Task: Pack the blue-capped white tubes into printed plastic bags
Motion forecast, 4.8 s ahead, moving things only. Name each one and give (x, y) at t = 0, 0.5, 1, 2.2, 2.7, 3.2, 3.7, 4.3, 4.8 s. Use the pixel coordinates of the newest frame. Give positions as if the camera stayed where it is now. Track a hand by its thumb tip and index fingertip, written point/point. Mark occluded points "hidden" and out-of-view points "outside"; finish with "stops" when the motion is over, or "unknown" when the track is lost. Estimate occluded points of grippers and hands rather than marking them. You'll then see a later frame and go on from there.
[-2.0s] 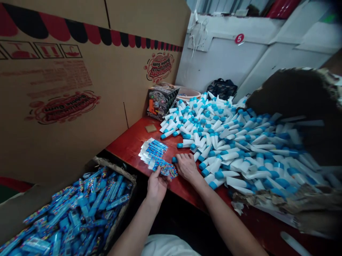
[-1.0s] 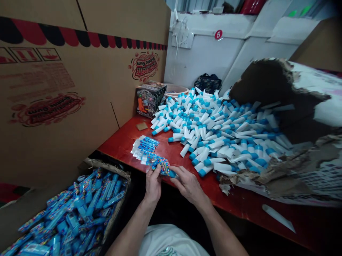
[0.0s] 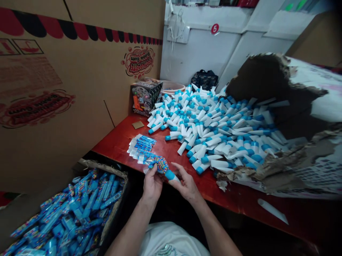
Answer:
white tube with blue cap: (174, 178) (175, 179) (176, 178) (178, 185) (172, 180) (170, 179) (163, 177) (92, 183) hidden
blue printed plastic bag: (159, 164) (160, 165) (162, 166) (165, 168) (160, 165) (165, 173) (162, 176) (92, 183) hidden
blue printed plastic bag: hidden hidden (150, 170) (150, 170) (150, 170) (150, 170) (150, 170) (151, 169) (169, 173)
left hand: (158, 163)/(159, 162) (159, 164)/(161, 163) (166, 168)/(170, 168) (172, 173)/(176, 173) (162, 167)/(167, 166) (164, 167)/(167, 163) (162, 170)/(164, 168) (105, 181)/(96, 176) (160, 188)/(158, 178)
right hand: (171, 180)/(172, 164) (170, 181)/(168, 168) (172, 179)/(169, 169) (177, 181)/(174, 178) (175, 183)/(173, 182) (172, 184)/(172, 192) (169, 187)/(171, 193) (160, 178)/(159, 165) (173, 178)/(169, 176)

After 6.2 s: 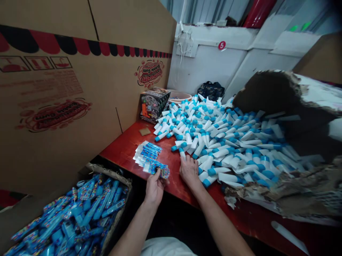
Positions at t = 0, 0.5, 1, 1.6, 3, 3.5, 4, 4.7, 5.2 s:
blue printed plastic bag: (159, 169) (154, 170) (158, 171) (164, 171) (171, 188) hidden hidden hidden hidden
white tube with blue cap: (183, 155) (176, 163) (176, 183) (177, 184) (171, 188) hidden hidden hidden hidden
left hand: (162, 168)/(162, 170) (154, 168)/(155, 170) (157, 168)/(158, 171) (163, 170)/(165, 171) (171, 179)/(172, 181) unknown
right hand: (183, 163)/(182, 160) (180, 167)/(178, 164) (182, 191)/(179, 183) (182, 191)/(178, 181) (172, 195)/(174, 199) (194, 201)/(193, 209) (276, 228)/(270, 218) (218, 211)/(210, 210) (217, 207)/(209, 206)

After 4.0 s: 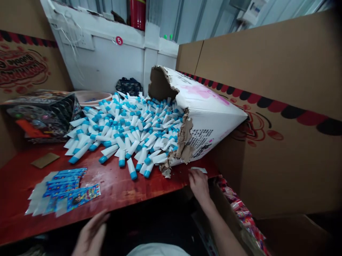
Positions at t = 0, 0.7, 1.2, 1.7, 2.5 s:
small white paper scrap: hidden (148, 189) (151, 188) (153, 186) (163, 190)
left hand: (108, 216)/(107, 210) (149, 190)/(153, 181) (149, 186)/(152, 194) (155, 185)/(155, 195) (163, 180)/(163, 189)
right hand: (190, 174)/(187, 170) (153, 194)/(149, 198) (151, 191)/(147, 195) (155, 190)/(154, 195) (166, 185)/(162, 186)

